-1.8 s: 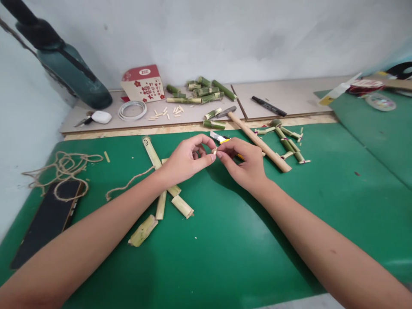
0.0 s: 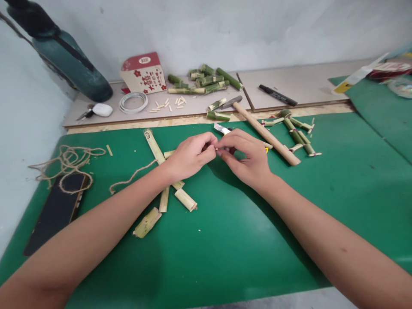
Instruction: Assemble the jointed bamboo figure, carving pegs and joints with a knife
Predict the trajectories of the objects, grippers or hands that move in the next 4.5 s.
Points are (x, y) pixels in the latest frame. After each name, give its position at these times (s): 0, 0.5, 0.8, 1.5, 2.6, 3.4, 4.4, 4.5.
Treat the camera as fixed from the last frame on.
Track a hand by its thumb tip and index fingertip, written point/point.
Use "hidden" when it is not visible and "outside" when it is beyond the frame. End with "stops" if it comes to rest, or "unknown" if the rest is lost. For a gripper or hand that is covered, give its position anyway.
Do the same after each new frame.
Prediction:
left hand: (213, 148)/(213, 151) (215, 150)/(213, 151) (216, 148)/(214, 150) (216, 145)/(213, 149) (219, 146)/(216, 145) (218, 141)/(216, 143) (217, 146)/(217, 147) (217, 146)/(216, 147)
right hand: (218, 150)/(216, 150) (221, 151)/(220, 154) (220, 150)/(220, 150) (220, 149)/(218, 150) (220, 144)/(221, 144) (218, 145)/(224, 145) (215, 147)/(222, 143) (215, 148)/(222, 142)

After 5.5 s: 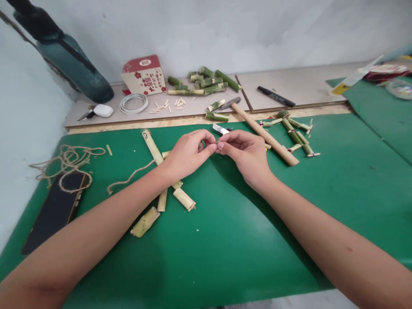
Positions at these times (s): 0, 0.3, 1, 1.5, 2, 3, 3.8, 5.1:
left hand: (215, 147)/(213, 148) (214, 152)/(212, 151) (218, 150)/(215, 151) (213, 152)/(212, 152) (211, 155)/(209, 156) stops
right hand: (216, 145)/(220, 143) (212, 146)/(219, 147) (215, 144)/(223, 145) (212, 148)/(219, 147) (214, 150)/(217, 150) (214, 150)/(218, 150) (213, 153)/(219, 153) (218, 154)/(223, 148)

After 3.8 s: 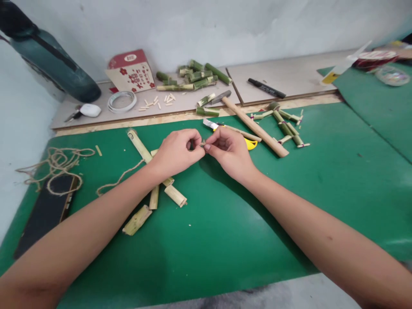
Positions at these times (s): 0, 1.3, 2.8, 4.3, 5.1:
left hand: (199, 149)/(197, 150) (199, 150)/(198, 152) (197, 143)/(196, 145) (200, 145)/(200, 146) (202, 149)/(202, 139)
right hand: (203, 147)/(209, 147) (208, 148)/(213, 141) (202, 145)/(213, 127) (197, 147)/(202, 138) (198, 145)/(203, 137)

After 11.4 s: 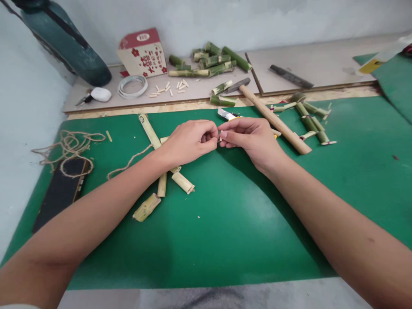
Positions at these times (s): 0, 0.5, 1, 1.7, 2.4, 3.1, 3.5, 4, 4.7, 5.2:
left hand: (213, 140)/(214, 143) (214, 137)/(214, 141) (217, 134)/(216, 134) (217, 127)/(214, 131) (218, 131)/(217, 133) (215, 138)/(217, 137) (213, 135)/(215, 139) (216, 133)/(217, 137) (216, 130)/(214, 136) (215, 129)/(214, 135)

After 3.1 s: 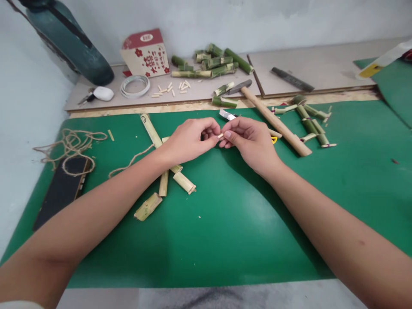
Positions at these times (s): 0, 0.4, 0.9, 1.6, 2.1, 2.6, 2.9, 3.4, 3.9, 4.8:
left hand: (217, 140)/(219, 138) (215, 136)/(216, 140) (218, 134)/(218, 138) (218, 131)/(216, 137) (217, 131)/(216, 136) (219, 129)/(217, 134) (218, 127)/(217, 133) (217, 128)/(217, 134) (220, 129)/(216, 134) (217, 135)/(220, 136)
right hand: (217, 132)/(223, 134) (216, 136)/(223, 134) (220, 134)/(227, 134) (217, 135)/(221, 132) (216, 138)/(220, 133) (224, 135)/(217, 133) (221, 133)/(218, 134) (223, 132)/(220, 135) (224, 133)/(222, 135) (223, 138)/(225, 140)

